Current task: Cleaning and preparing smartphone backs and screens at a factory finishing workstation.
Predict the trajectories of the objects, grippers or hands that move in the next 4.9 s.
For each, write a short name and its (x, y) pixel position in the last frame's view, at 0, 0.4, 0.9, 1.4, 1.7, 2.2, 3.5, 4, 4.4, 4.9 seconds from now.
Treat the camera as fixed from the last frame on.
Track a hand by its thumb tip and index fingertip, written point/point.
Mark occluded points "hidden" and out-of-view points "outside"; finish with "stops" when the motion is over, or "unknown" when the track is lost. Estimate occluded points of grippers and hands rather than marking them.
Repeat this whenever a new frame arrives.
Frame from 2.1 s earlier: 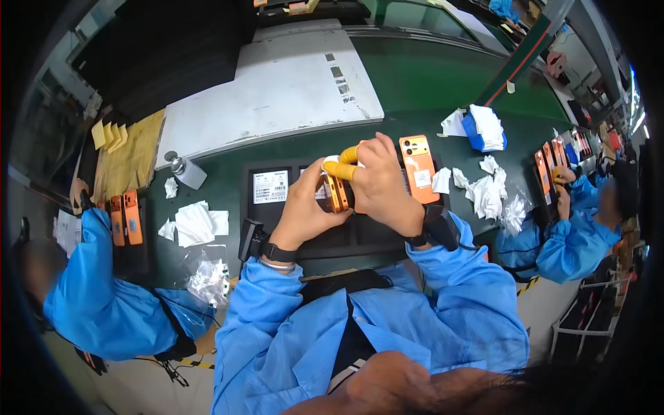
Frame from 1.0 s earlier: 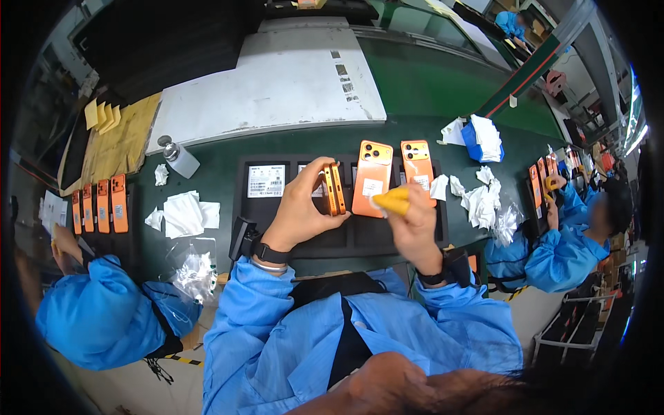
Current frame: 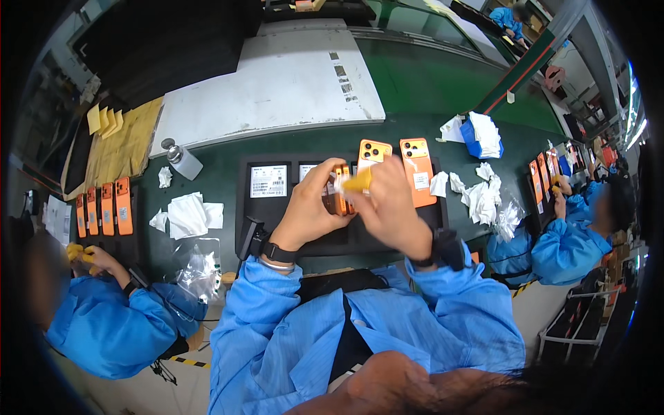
orange smartphone: (338, 195) (328, 181) (332, 196) (326, 190) (328, 188) (335, 192) (270, 176) stops
orange smartphone: (348, 195) (338, 181) (342, 196) (335, 190) (336, 186) (343, 189) (324, 174) stops
small white wipe: (340, 183) (331, 197) (333, 166) (438, 129) (447, 149) stops
left hand: (349, 212)/(342, 163) (346, 213)/(336, 164) (346, 215)/(337, 166) (342, 215)/(332, 165) (342, 211)/(331, 160) (346, 216)/(340, 166) (275, 215)/(291, 196) (365, 234)/(358, 203) (363, 238)/(361, 211) (362, 238)/(359, 225)
right hand: (350, 197)/(354, 190) (340, 214)/(343, 206) (342, 178)/(346, 174) (442, 135)/(446, 135) (446, 151)/(450, 147) (338, 201)/(340, 188) (347, 221)/(335, 205) (422, 216)/(424, 201) (413, 224)/(414, 210) (440, 197)/(443, 195)

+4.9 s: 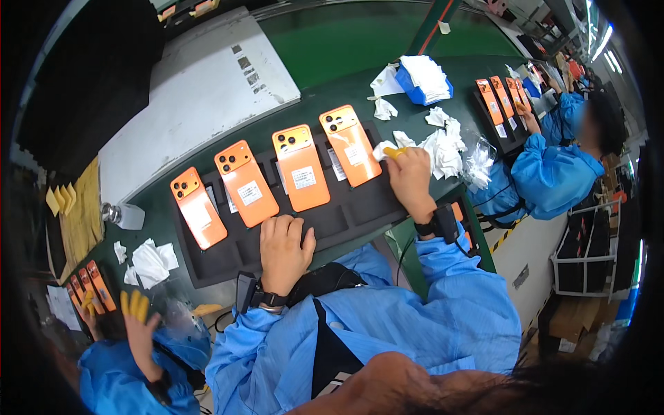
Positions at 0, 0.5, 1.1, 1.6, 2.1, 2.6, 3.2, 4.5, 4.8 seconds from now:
white cleaning cloth: (384, 150) (404, 155) stops
clear protective film: hidden (352, 148) (352, 148) (350, 144) (355, 54) (220, 202) (238, 224) (206, 227) (180, 236)
left hand: (310, 235)/(301, 222) (310, 233)/(303, 226) (322, 230)/(315, 219) (379, 231)/(365, 186) (377, 217)/(353, 177) (225, 217)/(232, 203) (241, 226)/(250, 221) (215, 230)/(232, 223) (189, 247)/(197, 237)
right hand: (389, 162)/(391, 158) (365, 200)/(365, 187) (363, 183)/(368, 182) (365, 166)/(369, 162) (367, 110)/(366, 93) (319, 213)/(314, 199) (309, 204)/(313, 201) (263, 236)/(259, 216) (254, 238)/(251, 229)

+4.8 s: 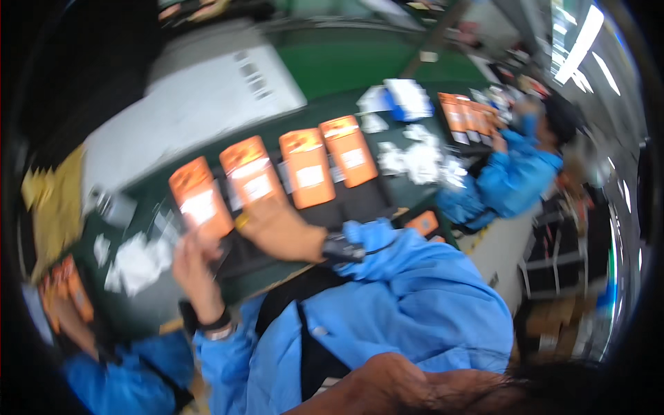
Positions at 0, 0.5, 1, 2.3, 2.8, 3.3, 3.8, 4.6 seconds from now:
clear protective film: (178, 230) (201, 215) (249, 191) (147, 247) (145, 240) (158, 241) (176, 216) (150, 311)
left hand: (188, 243)/(195, 234) (221, 230)/(230, 226) (249, 203)/(259, 209) (165, 257)/(170, 248) (168, 258)/(171, 250) (174, 245)/(177, 237) (191, 230)/(195, 222) (157, 316)/(167, 315)
right hand: (255, 237)/(251, 228) (255, 216)/(252, 212) (276, 157)/(276, 157) (200, 256)/(202, 249) (197, 258)/(199, 249) (194, 240)/(192, 231) (194, 166)/(193, 165) (258, 236)/(251, 234)

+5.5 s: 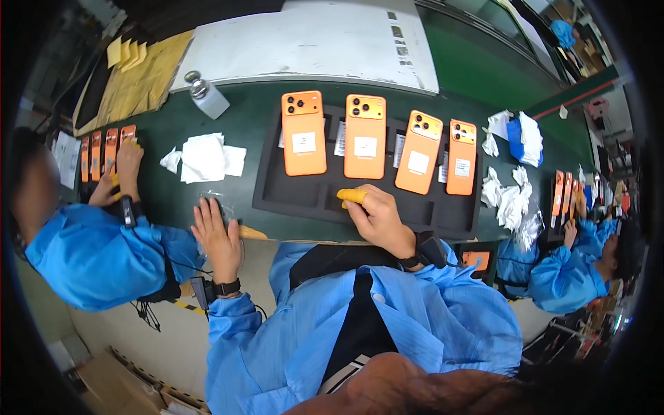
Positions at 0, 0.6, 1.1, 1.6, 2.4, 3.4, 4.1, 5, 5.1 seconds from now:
white cleaning cloth: (490, 191) (490, 191) (490, 191) (479, 190) (492, 175) (398, 198) (397, 195) (381, 193) (381, 190)
clear protective film: (213, 216) (207, 230) stops
left hand: (232, 223)/(211, 200) (362, 216)/(368, 195) (384, 222)/(387, 187) (381, 221)/(385, 187) (384, 215)/(387, 191) (383, 194)/(395, 193) (387, 187)/(390, 187) stops
right hand: (349, 205)/(346, 197) (467, 199)/(475, 188) (454, 205)/(465, 192) (475, 200)/(478, 198) (492, 185)/(497, 181) (413, 190)/(405, 186) (419, 195)/(413, 182) (384, 195)/(383, 162) (380, 202)/(370, 182)

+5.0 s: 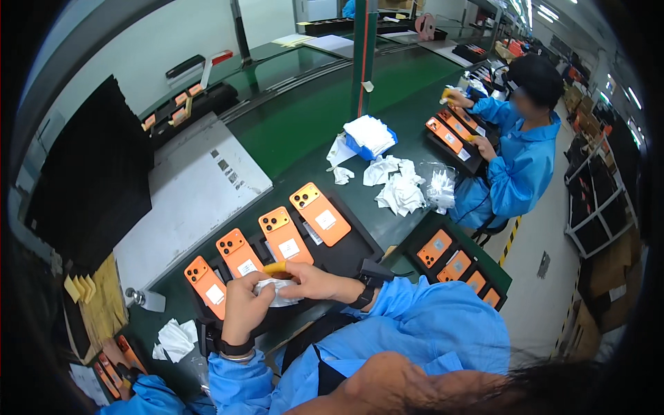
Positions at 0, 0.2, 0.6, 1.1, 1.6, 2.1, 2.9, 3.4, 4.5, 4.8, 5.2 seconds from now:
white cleaning cloth: (277, 292) (278, 289) (283, 289) (283, 287) (279, 282) (284, 286) (243, 185) (254, 179) (263, 167) (327, 173) (298, 203)
left hand: (271, 289)/(271, 286) (275, 287)/(276, 285) (272, 287)/(273, 284) (267, 288)/(267, 282) (282, 290)/(280, 275) (277, 289)/(279, 277) (299, 299)/(285, 286) (299, 298)/(288, 287) (297, 296)/(289, 288) (296, 296)/(287, 287) (356, 262)/(346, 236)
right hand: (278, 292)/(264, 271) (281, 297)/(271, 289) (291, 283)/(282, 282) (295, 280)/(284, 275) (287, 292)/(277, 286) (286, 291)/(284, 277) (245, 196)/(249, 191) (251, 191)/(258, 187) (264, 172)/(269, 164) (325, 176)/(328, 168) (307, 205)/(304, 202)

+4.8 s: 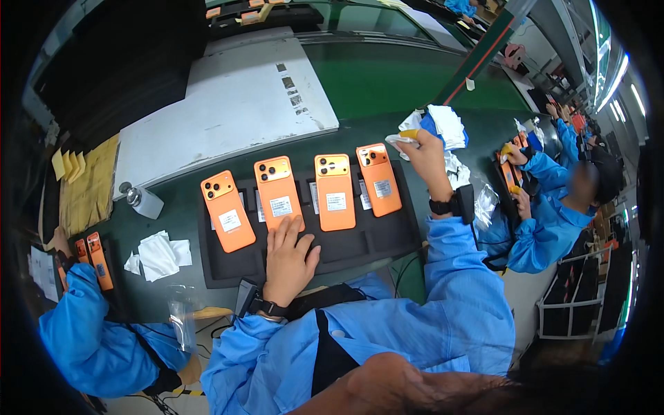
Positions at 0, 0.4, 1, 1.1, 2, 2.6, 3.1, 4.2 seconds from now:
white cleaning cloth: (399, 142) (355, 157) (372, 146) (373, 169) (354, 156) (356, 172) (387, 140) (385, 167)
left hand: (318, 253)/(311, 240) (389, 242)/(391, 212) (381, 245)/(389, 214) (385, 242)/(393, 212) stops
right hand: (398, 144)/(402, 137) (363, 163)/(361, 159) (376, 155)/(374, 149) (378, 177)/(376, 171) (365, 168)/(368, 162) (367, 177)/(367, 169) (388, 147)/(390, 143) (389, 173)/(385, 167)

